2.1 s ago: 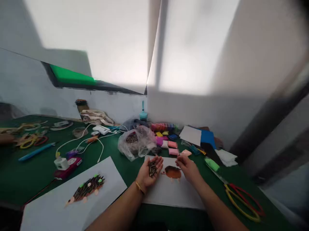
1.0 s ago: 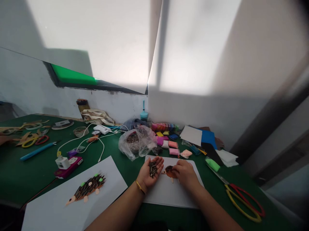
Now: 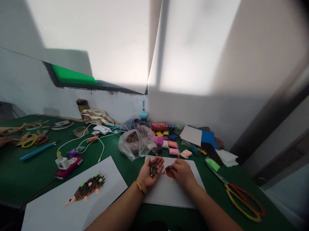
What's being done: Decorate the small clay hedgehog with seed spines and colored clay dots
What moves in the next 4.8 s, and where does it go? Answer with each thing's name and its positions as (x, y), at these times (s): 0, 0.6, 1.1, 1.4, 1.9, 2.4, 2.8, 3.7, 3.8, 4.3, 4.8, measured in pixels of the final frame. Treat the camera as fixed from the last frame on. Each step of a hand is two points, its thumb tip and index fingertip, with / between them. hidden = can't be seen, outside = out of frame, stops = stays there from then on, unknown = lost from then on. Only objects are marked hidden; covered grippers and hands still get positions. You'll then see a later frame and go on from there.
single sunflower seed: hidden hidden hidden hidden hidden (166, 163) (174, 166) hidden hidden hidden hidden
right hand: (173, 168)/(171, 169) (172, 168)/(170, 169) (172, 168)/(171, 169) (173, 168)/(171, 170) (160, 170)/(159, 171) (168, 163)/(166, 163) (177, 167)/(173, 166) (174, 168)/(173, 171) (173, 168)/(173, 171) (174, 167)/(173, 169) (171, 168)/(170, 169)

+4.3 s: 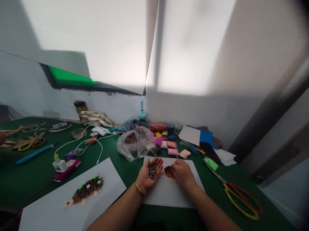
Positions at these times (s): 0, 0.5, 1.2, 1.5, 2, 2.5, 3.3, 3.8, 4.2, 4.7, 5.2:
single sunflower seed: hidden hidden (175, 161) (176, 168) (173, 169) hidden hidden hidden hidden hidden hidden
single sunflower seed: hidden hidden hidden hidden hidden hidden hidden hidden (173, 164) (177, 170) (176, 169)
right hand: (173, 167)/(172, 170) (170, 168)/(169, 169) (178, 162)/(173, 160) (178, 171)/(175, 171) (176, 169)/(174, 170) (175, 169)/(174, 171) (175, 169)/(173, 171) (157, 182)/(155, 176) (176, 166)/(171, 164) (180, 171)/(176, 171) (181, 171)/(176, 170)

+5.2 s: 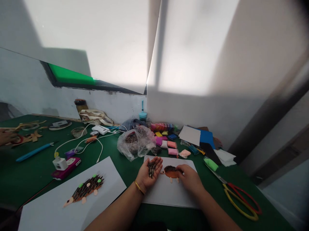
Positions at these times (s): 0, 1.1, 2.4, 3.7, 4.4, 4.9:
right hand: (180, 171)/(176, 170) (170, 173)/(168, 177) (155, 174)/(153, 175) (171, 171)/(169, 172) stops

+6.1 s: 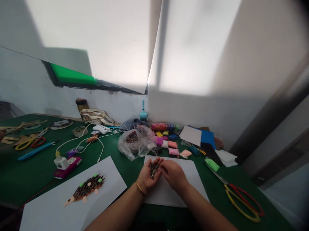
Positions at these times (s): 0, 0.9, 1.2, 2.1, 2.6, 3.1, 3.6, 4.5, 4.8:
right hand: (163, 168)/(160, 169) (176, 170)/(174, 171) (176, 171)/(172, 171) (173, 170)/(172, 174) (174, 170)/(172, 172) (173, 170)/(171, 172) (156, 172)/(155, 173) (179, 170)/(175, 170) (178, 173)/(175, 173)

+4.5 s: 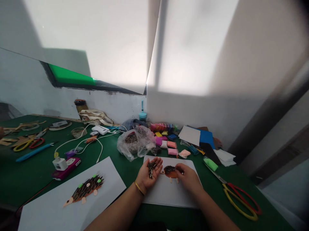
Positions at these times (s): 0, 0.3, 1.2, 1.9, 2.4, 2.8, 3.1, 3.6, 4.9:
single sunflower seed: (175, 169) (174, 171) (169, 172) hidden hidden hidden hidden hidden hidden
right hand: (178, 170)/(174, 170) (177, 173)/(174, 173) (171, 174)/(170, 176) (172, 174)/(171, 179) (172, 174)/(171, 177) (172, 173)/(171, 177) (172, 173)/(171, 177) (167, 175)/(161, 173) (178, 162)/(174, 162)

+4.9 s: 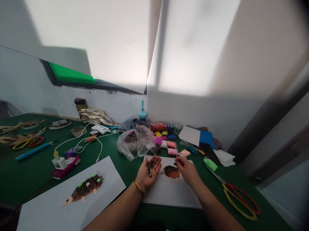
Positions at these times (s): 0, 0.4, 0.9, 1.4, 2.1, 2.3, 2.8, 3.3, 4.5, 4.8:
single sunflower seed: (175, 162) (173, 172) (171, 171) hidden hidden hidden hidden hidden hidden hidden
right hand: (178, 162)/(174, 162) (176, 173)/(174, 173) (174, 172)/(172, 172) (173, 172)/(171, 173) (173, 173)/(172, 175) (176, 169)/(173, 168) (180, 167)/(174, 163) (177, 165)/(173, 166) (155, 175)/(153, 176) (178, 159)/(175, 159)

